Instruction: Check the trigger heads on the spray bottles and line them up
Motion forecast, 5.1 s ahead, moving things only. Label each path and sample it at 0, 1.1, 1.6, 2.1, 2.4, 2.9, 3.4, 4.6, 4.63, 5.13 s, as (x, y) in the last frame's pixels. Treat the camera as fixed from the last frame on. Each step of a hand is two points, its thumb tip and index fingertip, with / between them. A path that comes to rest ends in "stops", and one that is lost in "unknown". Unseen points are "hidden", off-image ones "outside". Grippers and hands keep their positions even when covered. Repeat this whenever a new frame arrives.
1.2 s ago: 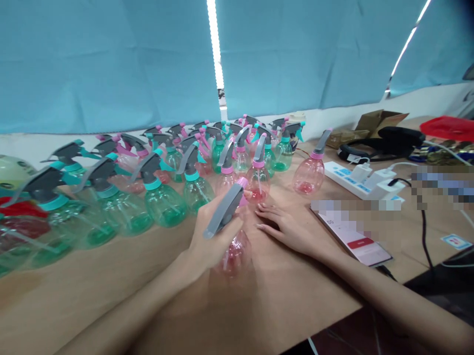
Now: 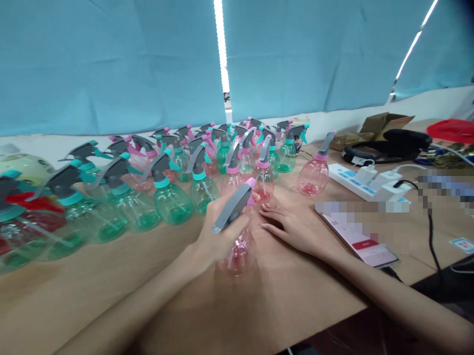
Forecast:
pink spray bottle with grey trigger head: (238, 237) (237, 236) (237, 236) (237, 237) (236, 236) (234, 238) (235, 238) (284, 222) (286, 222) (305, 192)
left hand: (244, 215)/(239, 220) (244, 215)/(237, 221) (244, 216)/(238, 221) (243, 216)/(238, 220) (244, 218)/(241, 221) (244, 218)/(237, 220) (242, 216)/(238, 220) (293, 199)/(296, 184) (298, 198)/(298, 179) (281, 226)/(274, 207)
right hand: (264, 226)/(257, 214) (263, 225)/(256, 215) (263, 225)/(255, 215) (263, 225)/(256, 215) (263, 225)/(256, 215) (264, 225)/(256, 214) (263, 225)/(256, 215) (276, 245)/(275, 199) (278, 243)/(278, 199) (302, 205)/(307, 189)

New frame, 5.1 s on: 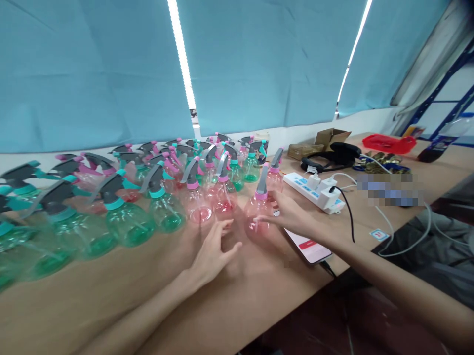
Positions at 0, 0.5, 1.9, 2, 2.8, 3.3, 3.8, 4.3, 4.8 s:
pink spray bottle with grey trigger head: (259, 205) (251, 186) stops
pink spray bottle with grey trigger head: (275, 176) (275, 176) (275, 180) (278, 180) (185, 249) (169, 261) (161, 265) stops
left hand: (239, 239)/(234, 221) (237, 251)/(241, 237) (238, 247)/(241, 234) (238, 247)/(240, 234) (200, 231)/(196, 207) (176, 234)/(185, 222) (175, 237)/(179, 235) (172, 240)/(177, 239) (172, 240)/(170, 240)
right hand: (256, 218)/(262, 202) (249, 195)/(254, 182) (267, 189)/(276, 175) (270, 188)/(280, 174) (172, 292)/(183, 235) (179, 282)/(185, 247) (204, 253)/(198, 246) (200, 256)/(192, 247) (200, 255)/(192, 246)

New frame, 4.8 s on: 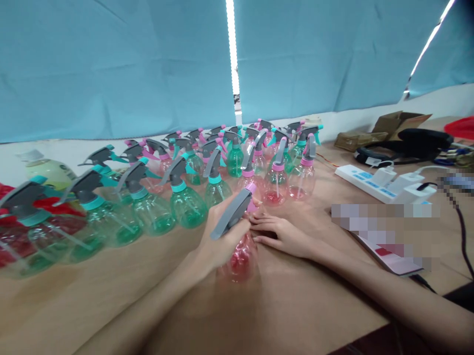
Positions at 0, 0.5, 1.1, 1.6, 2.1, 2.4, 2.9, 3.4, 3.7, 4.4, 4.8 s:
left hand: (244, 221)/(243, 221) (246, 217)/(242, 222) (248, 216)/(242, 222) (246, 215)/(240, 221) (247, 214)/(244, 221) (250, 215)/(254, 211) (248, 214)/(244, 220) (252, 213)/(244, 220) (251, 214)/(245, 219) (246, 217)/(249, 219) (247, 218)/(250, 218)
right hand: (255, 241)/(244, 230) (260, 245)/(250, 225) (258, 240)/(252, 221) (260, 233)/(260, 222) (261, 232)/(262, 224) (262, 233)/(261, 221) (263, 235)/(261, 220) stops

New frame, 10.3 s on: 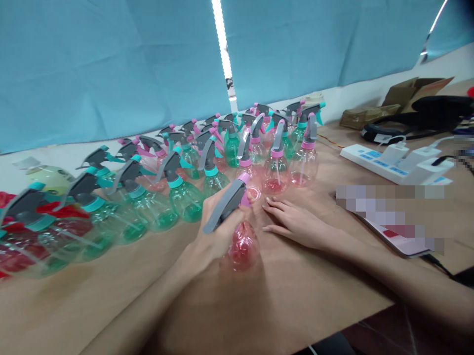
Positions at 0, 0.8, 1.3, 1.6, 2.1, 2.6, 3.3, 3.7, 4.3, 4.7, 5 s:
pink spray bottle with grey trigger head: (240, 233) (241, 231) (254, 224) (298, 210) (347, 159) (323, 154) (331, 159) stops
green spray bottle with grey trigger head: (13, 253) (13, 253) (13, 253) (13, 253) (13, 253) (13, 253) (13, 253) (13, 253) (13, 253) (17, 262) (12, 265)
left hand: (243, 208)/(241, 213) (242, 209)/(242, 214) (272, 201)/(270, 201) (353, 191)/(332, 169) (325, 227)/(315, 194) (316, 235)/(304, 211) (314, 236)/(304, 214) (265, 259)/(264, 237) (59, 299)/(81, 284) (10, 264)/outside (28, 259)/outside
right hand: (264, 228)/(261, 211) (266, 237)/(260, 211) (286, 265)/(268, 209) (311, 243)/(305, 196) (355, 167)/(357, 151) (330, 156)/(327, 142) (334, 191)/(339, 165) (265, 240)/(256, 232) (156, 298)/(154, 273) (132, 307)/(131, 284) (128, 309)/(129, 284)

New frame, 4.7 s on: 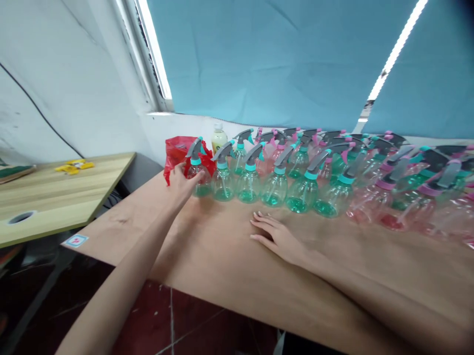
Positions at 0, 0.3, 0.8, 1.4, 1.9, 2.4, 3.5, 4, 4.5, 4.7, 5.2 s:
green spray bottle with grey trigger head: (199, 174) (192, 174) (221, 215) (355, 232) (370, 226) (368, 224) stops
left hand: (200, 173)/(184, 165) (201, 175)/(186, 167) (234, 220)/(215, 207) (386, 248)/(344, 219) (419, 210)/(406, 191) (384, 209)/(389, 207) (385, 210)/(388, 208) (383, 211)/(388, 209) (385, 211)/(395, 209) (385, 211)/(395, 207) (383, 210)/(388, 210)
right hand: (254, 238)/(248, 222) (252, 237)/(247, 222) (266, 259)/(260, 228) (353, 268)/(351, 217) (366, 265)/(364, 205) (369, 240)/(354, 226) (367, 244)/(350, 226) stops

